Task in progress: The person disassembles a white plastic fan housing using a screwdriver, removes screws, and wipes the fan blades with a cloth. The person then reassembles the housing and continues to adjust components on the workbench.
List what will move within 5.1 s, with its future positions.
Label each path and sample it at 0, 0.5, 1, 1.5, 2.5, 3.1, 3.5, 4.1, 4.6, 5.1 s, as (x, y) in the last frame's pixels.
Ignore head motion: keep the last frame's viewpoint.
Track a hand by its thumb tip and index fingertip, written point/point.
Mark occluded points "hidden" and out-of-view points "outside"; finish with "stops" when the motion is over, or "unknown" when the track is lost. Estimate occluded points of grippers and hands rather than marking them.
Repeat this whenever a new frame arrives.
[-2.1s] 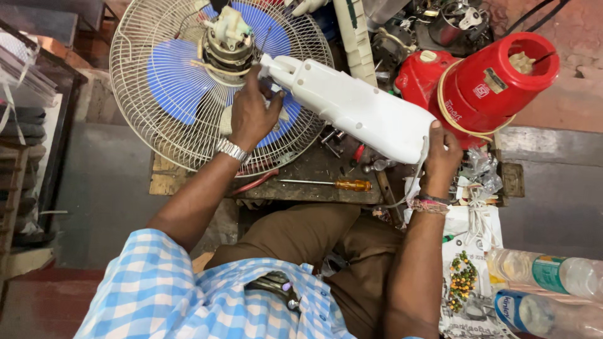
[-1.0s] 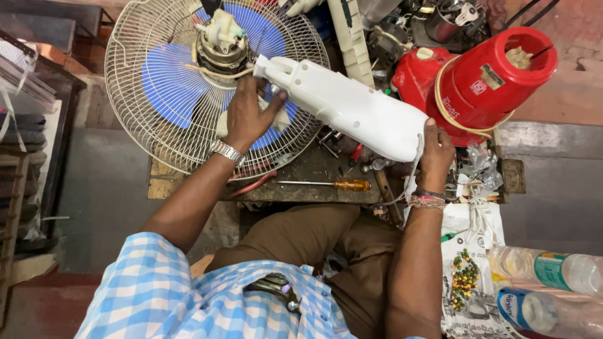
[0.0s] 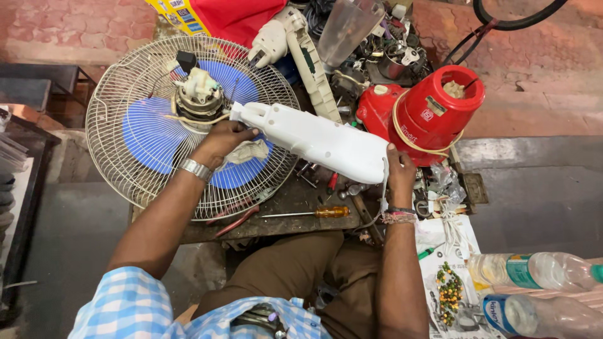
off-white cloth rag: (246, 152) (250, 156) (253, 159) (234, 144) (251, 164) (251, 164) (251, 164) (251, 164) (236, 151) (244, 147)
left hand: (257, 132)/(255, 136) (257, 137)/(249, 140) (252, 137)/(245, 131) (242, 123)/(255, 131) (257, 135)/(255, 139) (254, 138)/(248, 137) (249, 138)/(246, 134) (258, 137)/(245, 134) (247, 129)/(253, 132) (249, 126)/(257, 128)

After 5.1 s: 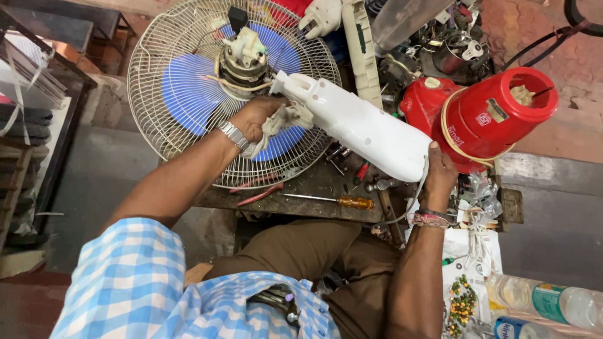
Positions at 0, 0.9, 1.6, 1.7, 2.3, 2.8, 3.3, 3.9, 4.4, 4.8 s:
off-white cloth rag: (283, 121) (283, 129) (283, 132) (285, 133) (284, 136) (283, 135) (284, 136) (284, 137) (290, 147) (312, 168)
left hand: (286, 99)/(294, 103) (293, 106)/(295, 109) (291, 109)/(293, 112) (290, 110)/(293, 113) (290, 114)/(294, 118) (290, 113)/(293, 118) (290, 114)/(295, 118) (292, 115)/(295, 118) (292, 119)/(296, 124) (299, 141)/(310, 144)
right hand: (436, 145)/(426, 158) (438, 146)/(428, 160) (441, 151)/(433, 155) (444, 148)/(436, 152) (441, 149)/(432, 151) (437, 153)/(431, 151) (436, 151)/(429, 150) (433, 152)/(424, 154) (426, 155)/(436, 153) (398, 161)/(434, 148)

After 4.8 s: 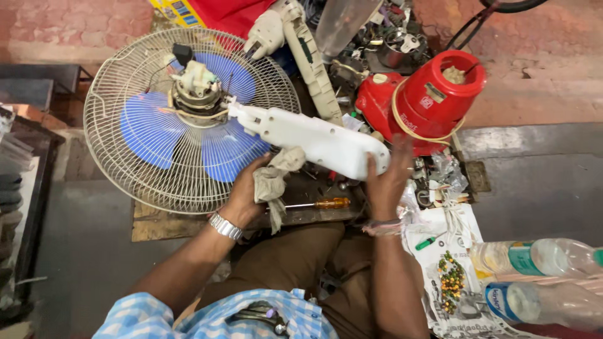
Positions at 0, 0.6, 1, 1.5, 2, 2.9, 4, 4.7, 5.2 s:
off-white cloth rag: (274, 179) (307, 179) (323, 163) (252, 192) (291, 209) (297, 201) stops
handful of yellow and green snack peas: hidden hidden hidden hidden hidden hidden (447, 267) (468, 274) (368, 264)
left hand: (265, 156)/(277, 157) (323, 212)/(320, 183) (325, 211)/(321, 177) (247, 204)/(263, 191) (284, 221)/(296, 211) (296, 213)/(301, 199) (290, 211)/(295, 195) (299, 222)/(299, 201) (292, 225)/(294, 199)
right hand: (362, 157)/(392, 138) (316, 175)/(317, 180) (338, 164)/(322, 160) (292, 225)/(296, 205) (444, 264)/(452, 250) (438, 263)/(446, 250) (453, 268)/(453, 262) (478, 268)/(478, 263) (378, 253)/(375, 247)

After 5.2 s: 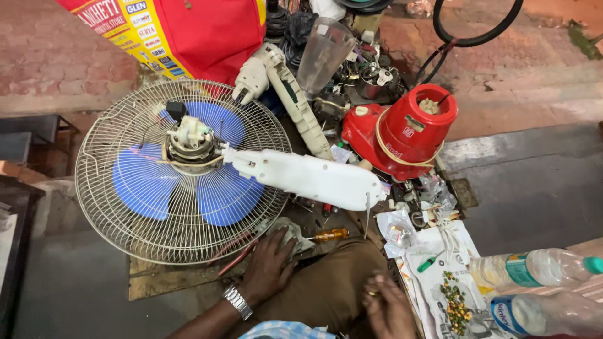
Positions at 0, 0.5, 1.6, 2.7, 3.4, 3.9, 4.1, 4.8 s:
off-white cloth rag: (292, 236) (281, 243) stops
handful of yellow and green snack peas: (372, 292) (321, 266) (321, 276) (314, 281) (311, 279) (315, 276) stops
right hand: (381, 279)/(377, 273) (332, 256)/(320, 251) (327, 267)/(315, 265) (323, 268)/(311, 265) (320, 267)/(308, 261) (318, 276)/(312, 265) (317, 281)/(311, 272) (326, 266)/(313, 262)

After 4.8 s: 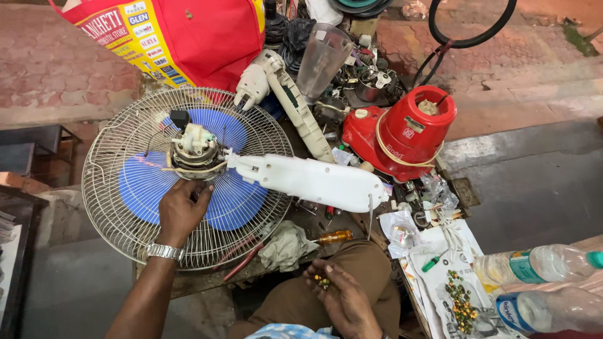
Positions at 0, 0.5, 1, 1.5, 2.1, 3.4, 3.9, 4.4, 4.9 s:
off-white cloth rag: (285, 247) (285, 247) (285, 247) (285, 247) (285, 247) (298, 215) (294, 226) (235, 198) (201, 193)
handful of yellow and green snack peas: (321, 281) (320, 285) (318, 286) (365, 280) hidden hidden hidden hidden hidden
left hand: (211, 188)/(203, 187) (214, 170)/(213, 167) (277, 188)/(275, 169) (221, 191)/(207, 199) (221, 191)/(208, 196) (274, 220)/(286, 216) (278, 221)/(283, 235) (225, 206)/(226, 193) (246, 222)/(240, 204)
right hand: (330, 269)/(317, 264) (334, 268)/(315, 267) (331, 268)/(313, 269) (406, 249)/(355, 246) (296, 247)/(296, 233) (284, 262)/(286, 234) (293, 269)/(284, 241) (296, 253)/(292, 246) (296, 254)/(292, 246)

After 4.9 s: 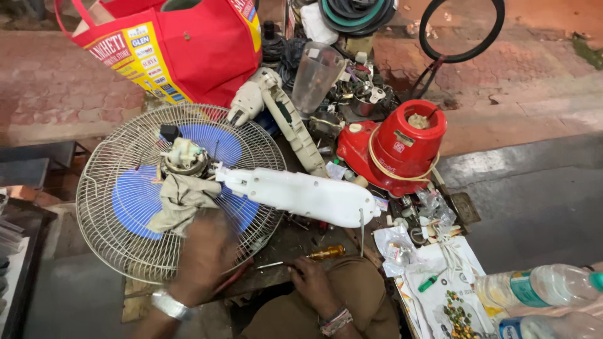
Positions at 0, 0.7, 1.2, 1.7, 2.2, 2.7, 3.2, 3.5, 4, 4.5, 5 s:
off-white cloth rag: (184, 202) (184, 202) (184, 202) (184, 202) (184, 202) (184, 202) (184, 202) (184, 202) (184, 202) (178, 201) (218, 213)
amber-handled screwdriver: (303, 258) (303, 258) (303, 258) (303, 258) (303, 254) (300, 256) (311, 253) (303, 251) (292, 248) (301, 238) (301, 255)
left hand: (236, 236)/(231, 218) (257, 277)/(263, 256) (261, 281)/(269, 259) (282, 271)/(292, 251) (302, 263)/(307, 254) (294, 267)/(297, 258) (270, 260)/(274, 253) (256, 247)/(257, 241) (252, 230)/(242, 235) (221, 202)/(217, 208) (213, 211)/(213, 195)
right hand: (290, 270)/(287, 262) (294, 267)/(290, 260) (293, 271)/(295, 262) (319, 259)/(312, 245) (324, 253)/(322, 241) (310, 264)/(311, 244) (318, 256)/(317, 241) (321, 253)/(321, 237) (316, 257)/(321, 237) (330, 253)/(330, 235) (310, 274)/(315, 250)

